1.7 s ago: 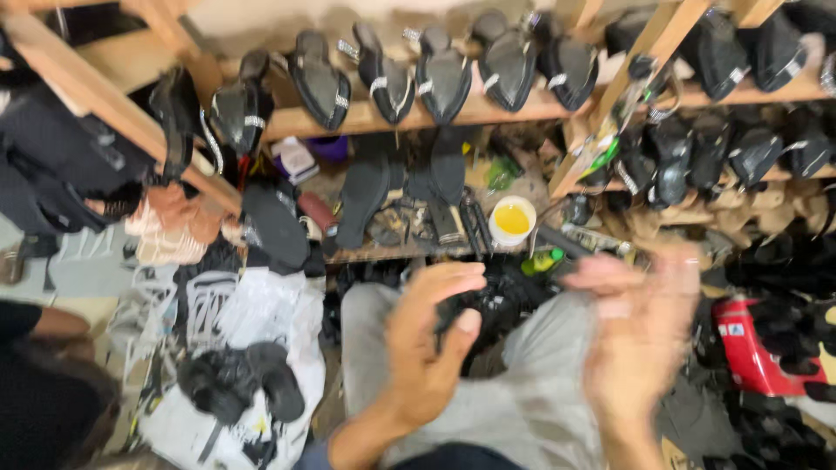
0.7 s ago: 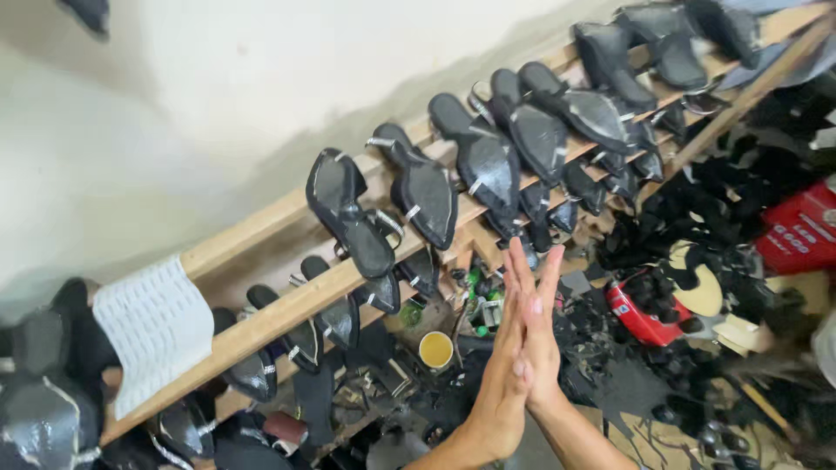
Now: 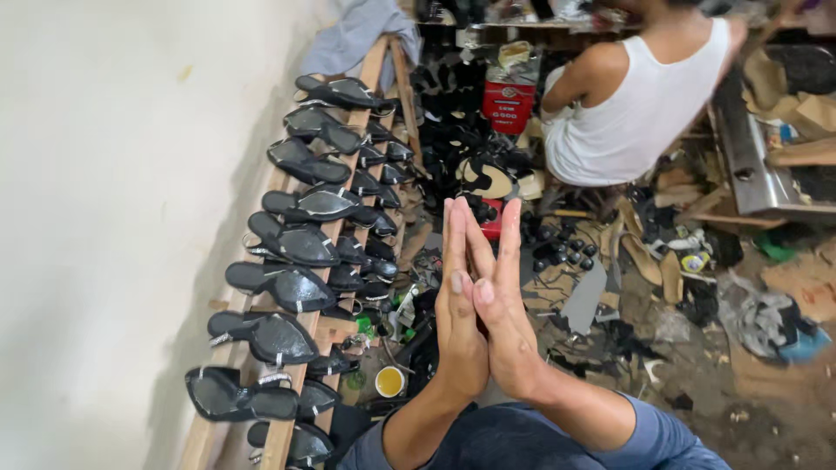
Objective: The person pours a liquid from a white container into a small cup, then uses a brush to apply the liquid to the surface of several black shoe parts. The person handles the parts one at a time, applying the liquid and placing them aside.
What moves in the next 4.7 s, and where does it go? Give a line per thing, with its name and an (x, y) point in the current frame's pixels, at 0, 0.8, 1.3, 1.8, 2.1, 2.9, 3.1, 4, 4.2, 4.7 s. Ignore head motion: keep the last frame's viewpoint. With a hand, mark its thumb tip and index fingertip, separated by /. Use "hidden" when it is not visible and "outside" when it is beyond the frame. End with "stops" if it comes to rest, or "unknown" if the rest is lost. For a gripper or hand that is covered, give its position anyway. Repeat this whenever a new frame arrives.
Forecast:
left hand: (456, 280)/(457, 214) (524, 363)/(537, 312) (546, 354)/(561, 311) (646, 340)/(660, 315) (801, 328)/(814, 310) outside outside outside outside outside
right hand: (485, 281)/(519, 203) (527, 385)/(586, 346) (549, 375)/(614, 346) (652, 354)/(705, 354) (811, 333)/outside outside outside outside outside outside

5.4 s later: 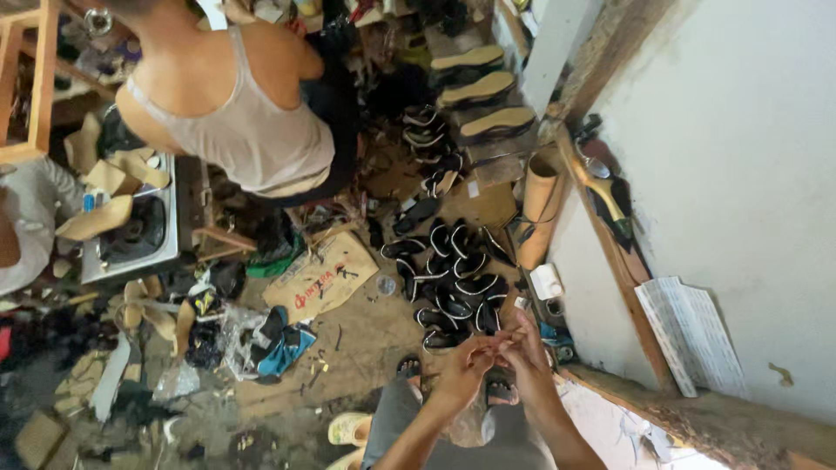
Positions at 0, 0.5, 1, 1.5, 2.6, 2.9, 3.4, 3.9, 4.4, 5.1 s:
small clear plastic cup: (387, 285) (387, 285) (387, 285) (392, 281) (490, 328) (459, 311) (390, 381) outside outside outside
white plastic jug: (545, 282) (545, 282) (545, 282) (545, 282) (539, 279) (506, 291) (437, 324) (314, 367) (140, 435) outside
white screw cap: (555, 290) (555, 290) (555, 290) (555, 290) hidden hidden (451, 346) (308, 407) outside outside
left hand: (493, 356)/(502, 344) (423, 305)/(421, 302) (411, 294)/(373, 274) (403, 283)/(383, 273) (482, 349)/(481, 326) (455, 335)/(449, 315) (401, 412)/(380, 398) outside outside outside
right hand: (507, 346)/(520, 314) (485, 305)/(490, 282) (493, 340)/(501, 311) (494, 362)/(505, 330) (549, 275)/(560, 250) (511, 292)/(516, 264) (453, 313)/(458, 274) (319, 359)/(323, 306) (116, 430)/(134, 373) outside

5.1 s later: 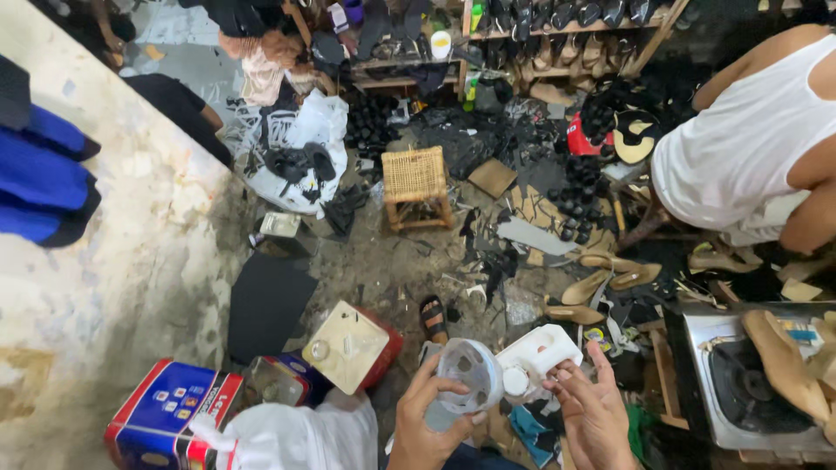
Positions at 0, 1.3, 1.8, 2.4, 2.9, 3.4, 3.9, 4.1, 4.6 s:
small clear plastic cup: (466, 376) outside outside (413, 44) (392, 64) (394, 51) (391, 41) stops
white plastic jug: (537, 362) outside outside (441, 31) (423, 44) (432, 59) (438, 66) (439, 64) (428, 48)
white screw cap: (515, 380) hidden outside (428, 30) (409, 44) (419, 57) (426, 65) (428, 63) (413, 39)
left hand: (476, 412)/(461, 386) outside outside (414, 54)/(406, 52) (389, 76)/(381, 73) (399, 57)/(391, 58) (399, 49)/(390, 36) (420, 78)/(416, 53) (423, 68)/(424, 48)
right hand: (567, 371)/(591, 341) outside outside (451, 47)/(471, 37) (435, 55)/(460, 42) (444, 62)/(466, 55) (452, 69)/(470, 62) (452, 68)/(470, 61) (438, 68)/(464, 26)

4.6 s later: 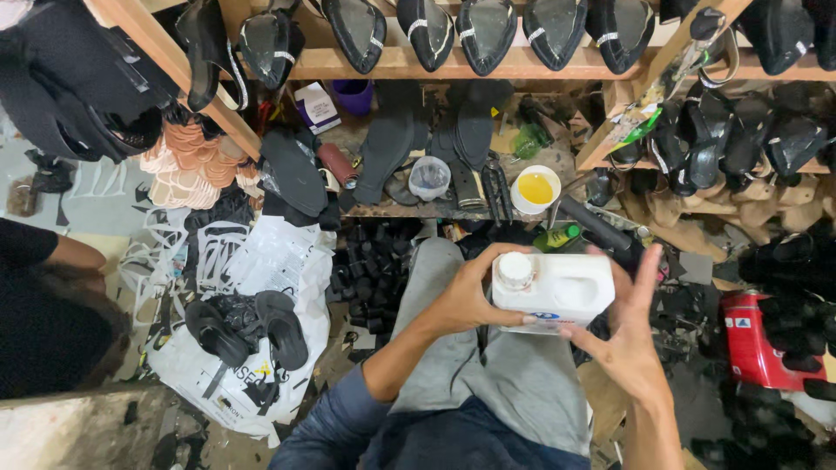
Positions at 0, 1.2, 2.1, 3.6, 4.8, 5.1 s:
white plastic jug: (551, 290) (500, 320) (492, 280) (483, 206) (488, 190) (488, 190)
white screw cap: (515, 268) (469, 288) (455, 248) (392, 259) stops
left hand: (525, 320)/(525, 253) (477, 296)/(489, 272) (478, 257)/(473, 236) (392, 253)/(392, 243) (401, 255)/(398, 247) (401, 256)/(399, 247)
right hand: (564, 322)/(661, 244) (497, 345)/(560, 260) (482, 307)/(568, 244) (476, 227)/(542, 163) (476, 211)/(483, 136) (478, 209)/(476, 136)

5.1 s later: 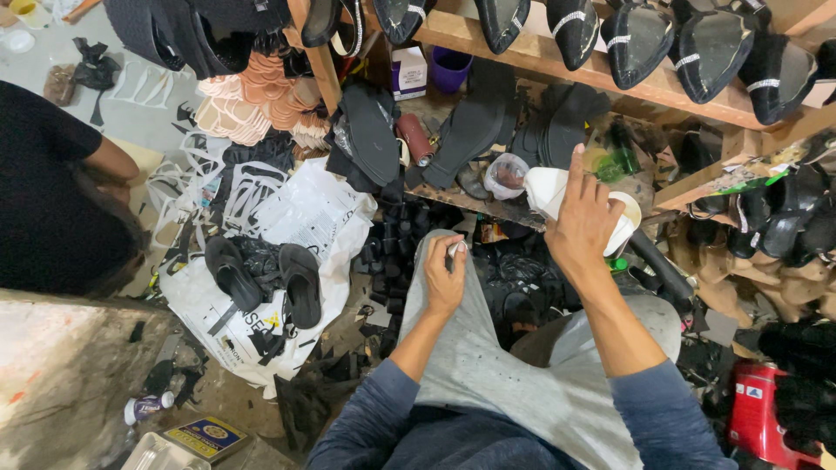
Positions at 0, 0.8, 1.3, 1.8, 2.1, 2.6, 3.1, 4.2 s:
white plastic jug: (575, 206) (581, 205) (581, 206) (572, 197) (583, 227) (640, 287) (708, 335) (756, 368)
white screw cap: (456, 248) (458, 248) (460, 249) (459, 224) (524, 174) (626, 233) (694, 272) (762, 318)
left hand: (461, 248)/(460, 239) (462, 248)/(462, 239) (463, 247)/(463, 238) (459, 218)/(460, 209) (516, 180)/(513, 166) (589, 229)/(600, 222) (629, 257)/(640, 244) (687, 286)/(702, 281)
right hand: (554, 222)/(585, 148) (559, 217)/(581, 147) (562, 214)/(580, 146) (550, 213)/(652, 157) (560, 247)/(673, 199) (599, 302)/(738, 274) (635, 337)/(794, 335) (656, 353)/(816, 375)

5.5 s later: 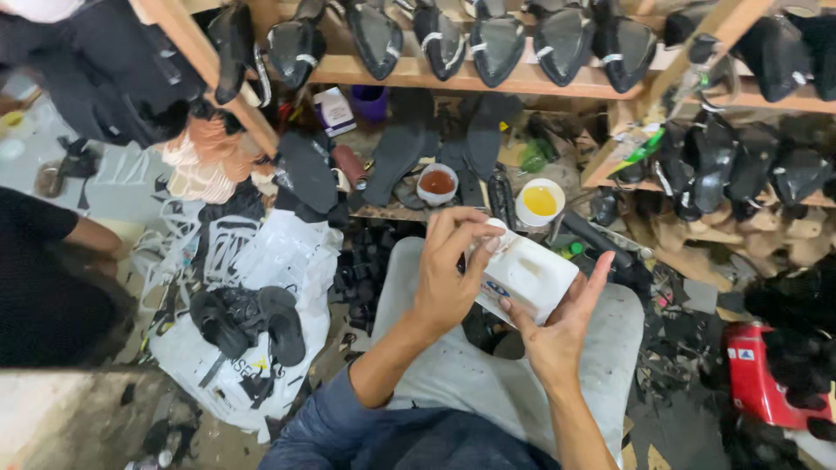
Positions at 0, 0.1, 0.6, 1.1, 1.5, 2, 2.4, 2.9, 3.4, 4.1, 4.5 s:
white plastic jug: (522, 277) (492, 264) (293, 337) outside outside outside outside hidden hidden hidden hidden
white screw cap: (495, 228) (458, 221) (250, 329) outside outside outside outside hidden hidden hidden hidden
left hand: (494, 252)/(503, 235) (483, 268)/(484, 246) (343, 327)/(298, 312) outside outside outside (277, 455)/(266, 449) (361, 353)/(373, 334) (500, 319)/(508, 266) (643, 199)/(659, 176) outside
right hand: (504, 302)/(614, 256) (485, 289)/(587, 241) (341, 341)/(367, 276) (315, 440)/(281, 384) outside outside outside/(245, 435) (376, 366)/(391, 301) (523, 305)/(574, 243) (688, 189)/(731, 180) unknown

